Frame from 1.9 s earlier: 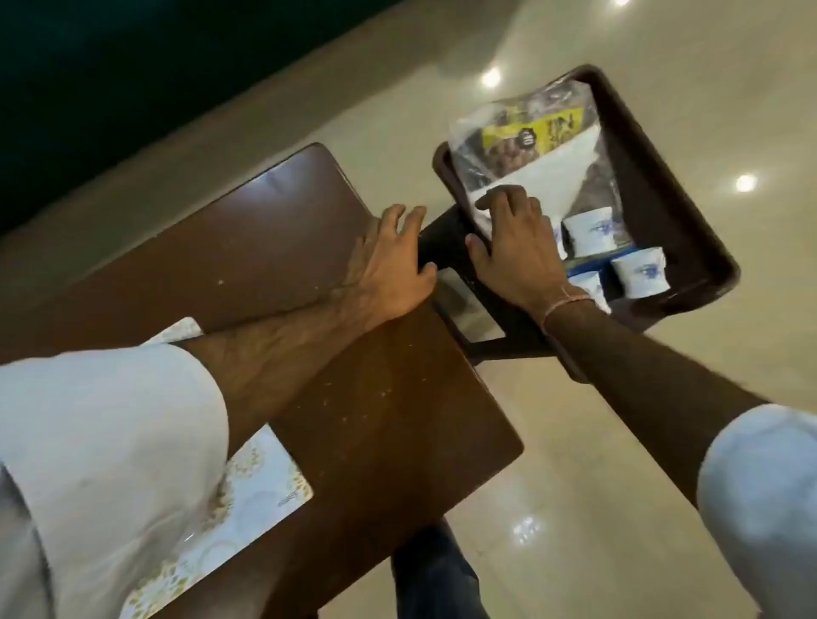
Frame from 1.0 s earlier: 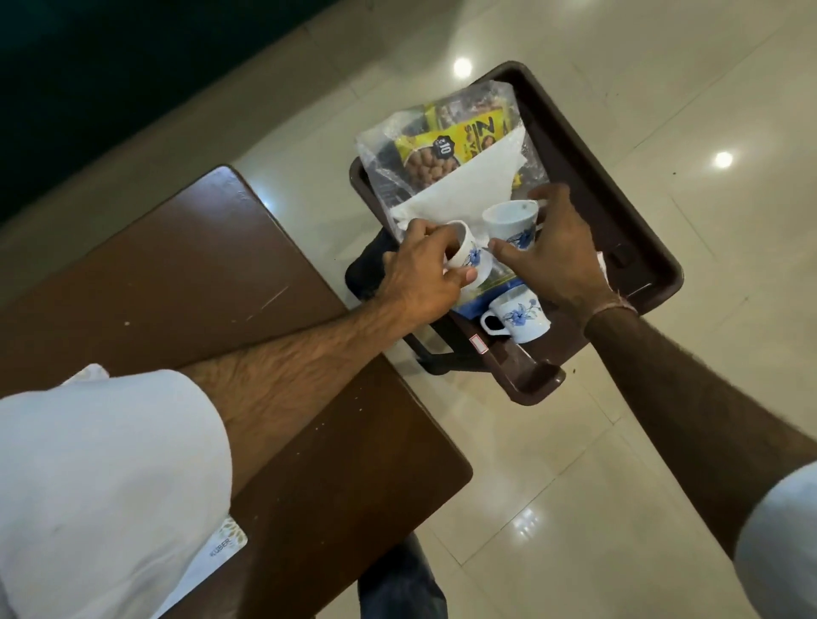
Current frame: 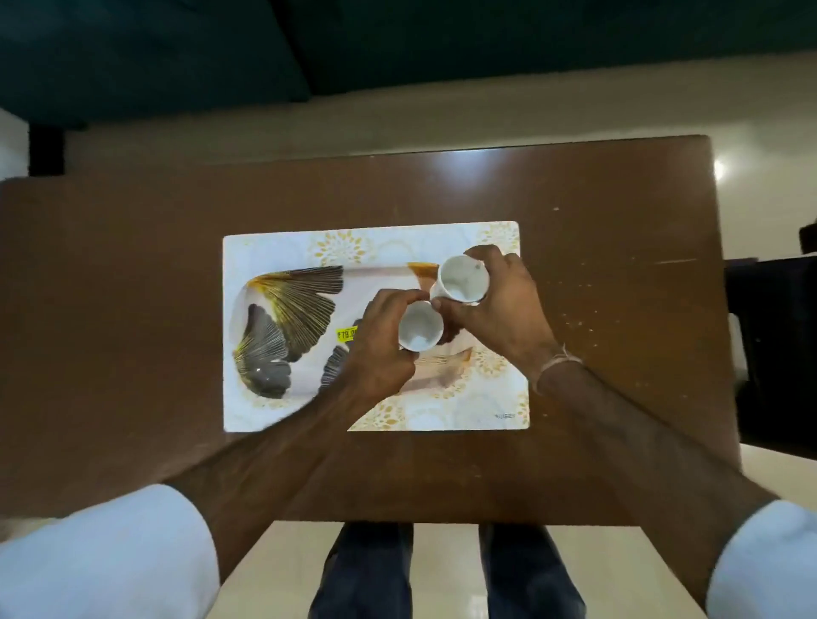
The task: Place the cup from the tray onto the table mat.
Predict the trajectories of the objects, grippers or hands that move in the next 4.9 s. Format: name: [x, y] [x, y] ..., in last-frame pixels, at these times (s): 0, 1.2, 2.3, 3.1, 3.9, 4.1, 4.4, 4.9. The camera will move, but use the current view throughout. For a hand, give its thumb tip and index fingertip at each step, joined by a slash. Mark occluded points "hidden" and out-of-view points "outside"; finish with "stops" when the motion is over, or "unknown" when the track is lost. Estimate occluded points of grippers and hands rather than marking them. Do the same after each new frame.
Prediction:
white floral cup: [420, 327] [320, 352] stops
white floral cup: [462, 279] [319, 304] [319, 297] stops
white floral cup: outside outside outside outside outside [710, 320] [496, 315] [405, 320]
white floral cup: outside outside outside outside outside [795, 358] [580, 343] [435, 357]
left hand: [414, 352]/[422, 300] [319, 379]/[294, 320] [585, 308]/[580, 249] outside outside [693, 352]/[738, 288] [475, 338]/[520, 303] [384, 333]/[430, 326]
right hand: [433, 302]/[467, 256] [333, 338]/[290, 277] [622, 286]/[649, 241] outside outside [781, 368]/outside [551, 366]/[592, 294] [407, 376]/[442, 316]

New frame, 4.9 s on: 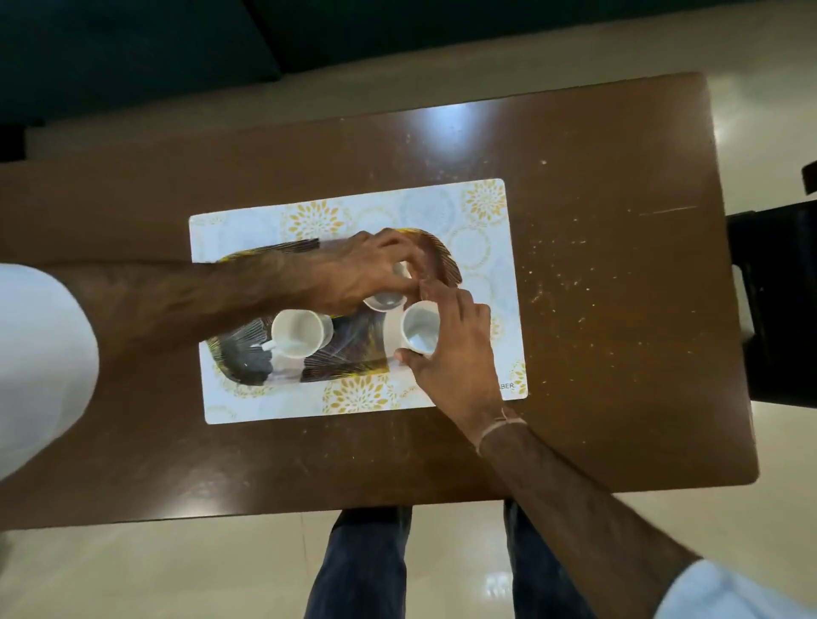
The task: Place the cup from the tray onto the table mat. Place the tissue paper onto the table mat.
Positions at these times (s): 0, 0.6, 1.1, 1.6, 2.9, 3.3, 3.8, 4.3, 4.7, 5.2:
white floral cup: [300, 333] [300, 333] [300, 333] [300, 333] [301, 335] [302, 335] [300, 300] [300, 300] hidden hidden
white floral cup: [295, 273] [295, 273] [295, 273] [306, 278] [317, 277] [320, 277] [296, 279] [296, 279] hidden hidden
white floral cup: [388, 290] [374, 266] [367, 275] [361, 274] [356, 271] [361, 271] [342, 274] [342, 274] hidden hidden
white floral cup: [423, 327] [397, 333] [373, 330] [373, 330] [338, 330] [342, 330] hidden hidden hidden hidden
left hand: [367, 305]/[416, 294] [351, 275]/[364, 236] [306, 236]/[325, 213] [274, 273]/[293, 250] [296, 335]/[300, 287] [298, 323]/[303, 286] [453, 259]/[444, 200] [729, 273]/[736, 206] outside outside
right hand: [394, 349]/[427, 281] [381, 361]/[415, 299] [379, 292]/[395, 241] [372, 267]/[395, 249] [354, 323]/[347, 286] [353, 317]/[351, 291] [484, 249]/[507, 204] [776, 260]/[799, 228] outside outside

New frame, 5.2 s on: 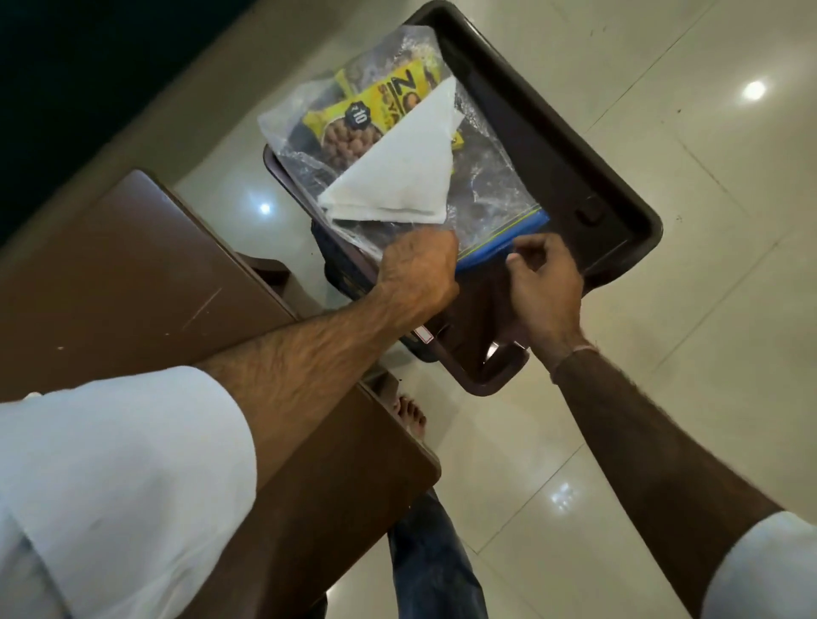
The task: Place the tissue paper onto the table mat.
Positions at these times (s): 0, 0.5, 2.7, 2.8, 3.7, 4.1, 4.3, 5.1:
folded white tissue paper: [403, 170] [403, 170] hidden [471, 186] [444, 385] [330, 495] [250, 521] [74, 576]
clear zip plastic bag: [402, 160] [406, 168] hidden [430, 160] [443, 191] stops
left hand: [450, 274]/[443, 256] [466, 235]/[461, 239] unknown
right hand: [515, 255]/[515, 244] [482, 212]/[497, 221] unknown

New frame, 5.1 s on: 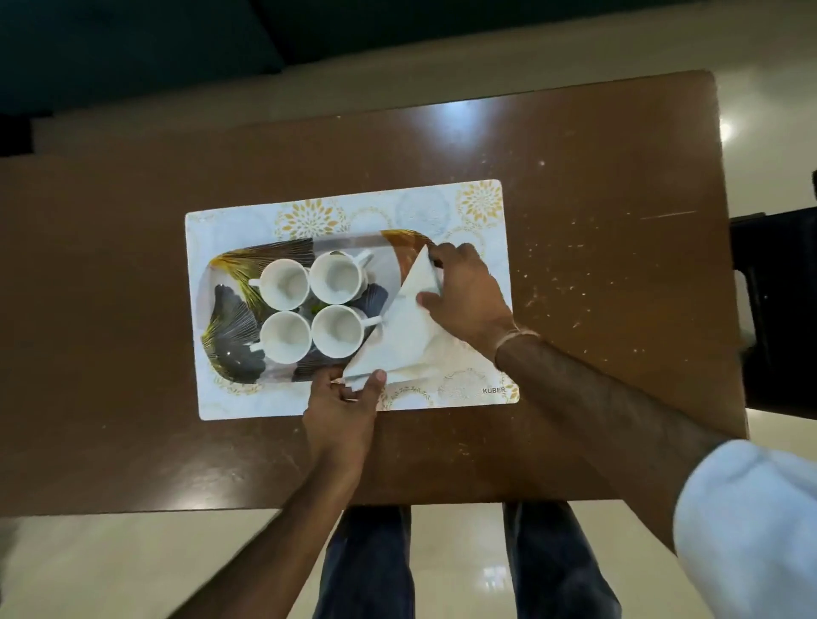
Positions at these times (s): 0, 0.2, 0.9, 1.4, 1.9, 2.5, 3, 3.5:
folded white tissue paper: [411, 332] [402, 340] [417, 356] [398, 353] [414, 334] [420, 332] [423, 325] [423, 325]
left hand: [379, 368]/[352, 372] [388, 380]/[346, 361] [366, 381]/[350, 363] [353, 364]/[338, 372] [365, 359]/[347, 329] [353, 364]/[352, 339] [374, 356]/[361, 335] [581, 281]/[576, 254]
right hand: [415, 296]/[430, 251] [417, 316]/[392, 266] [424, 321]/[396, 324] [407, 335]/[398, 311] [415, 377]/[392, 323] [402, 376]/[401, 322] [398, 372]/[410, 314] [599, 288]/[604, 258]

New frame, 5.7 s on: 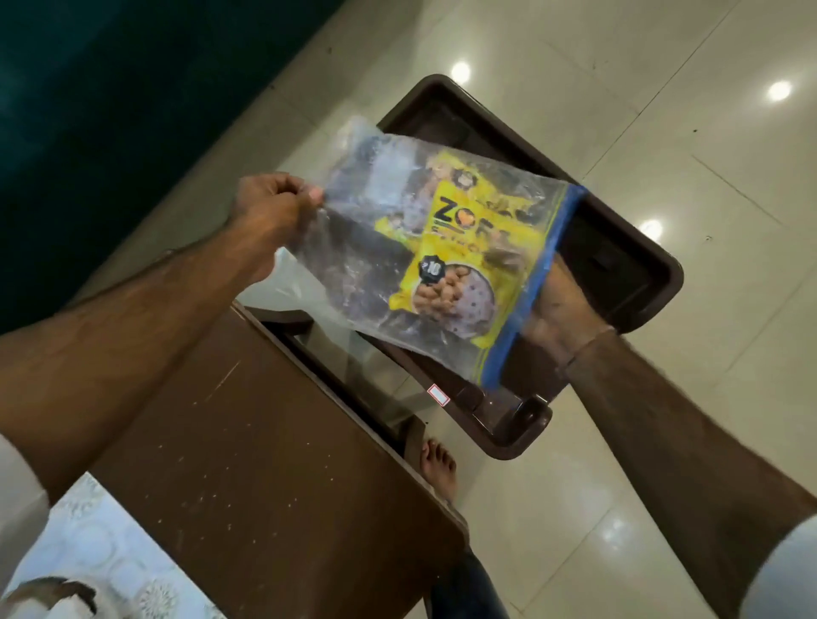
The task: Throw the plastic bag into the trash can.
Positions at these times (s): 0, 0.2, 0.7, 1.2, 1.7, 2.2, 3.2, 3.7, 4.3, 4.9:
clear zip plastic bag: [415, 253] [368, 244] [355, 239] [274, 221] outside hidden hidden hidden outside outside
yellow Zoff snack packet: [457, 271] [518, 295] [500, 310] [500, 310] [500, 310] [500, 310] hidden hidden hidden hidden
yellow Zoff snack packet: [440, 194] [524, 223] [466, 241] [466, 241] [466, 241] [466, 241] hidden hidden hidden hidden
left hand: [322, 191]/[319, 200] [266, 190]/[260, 197] [357, 291]/[356, 299] [257, 253]/[248, 253] [26, 193]/outside unknown
right hand: [501, 250]/[469, 242] [529, 263]/[516, 251] [480, 202]/[514, 149] [366, 151]/[367, 157] [219, 119]/[159, 20] unknown

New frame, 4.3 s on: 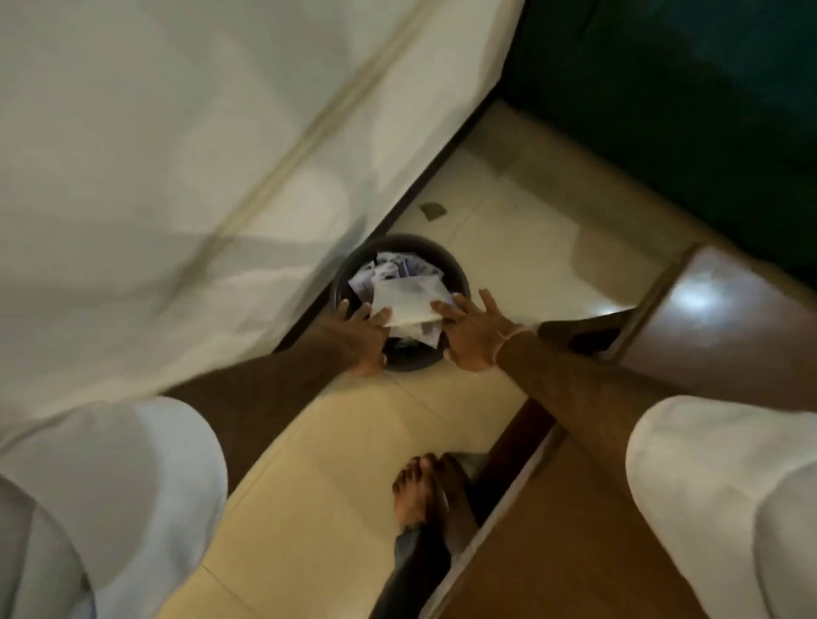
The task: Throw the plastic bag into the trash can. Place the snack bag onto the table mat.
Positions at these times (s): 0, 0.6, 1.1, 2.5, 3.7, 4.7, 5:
clear zip plastic bag: [411, 304] [406, 320] [406, 319] hidden hidden hidden hidden
left hand: [385, 359]/[386, 325] [437, 456]/[438, 437] [409, 350]/[404, 337] unknown
right hand: [446, 350]/[432, 318] [417, 340]/[423, 321] [410, 330]/[415, 302] unknown

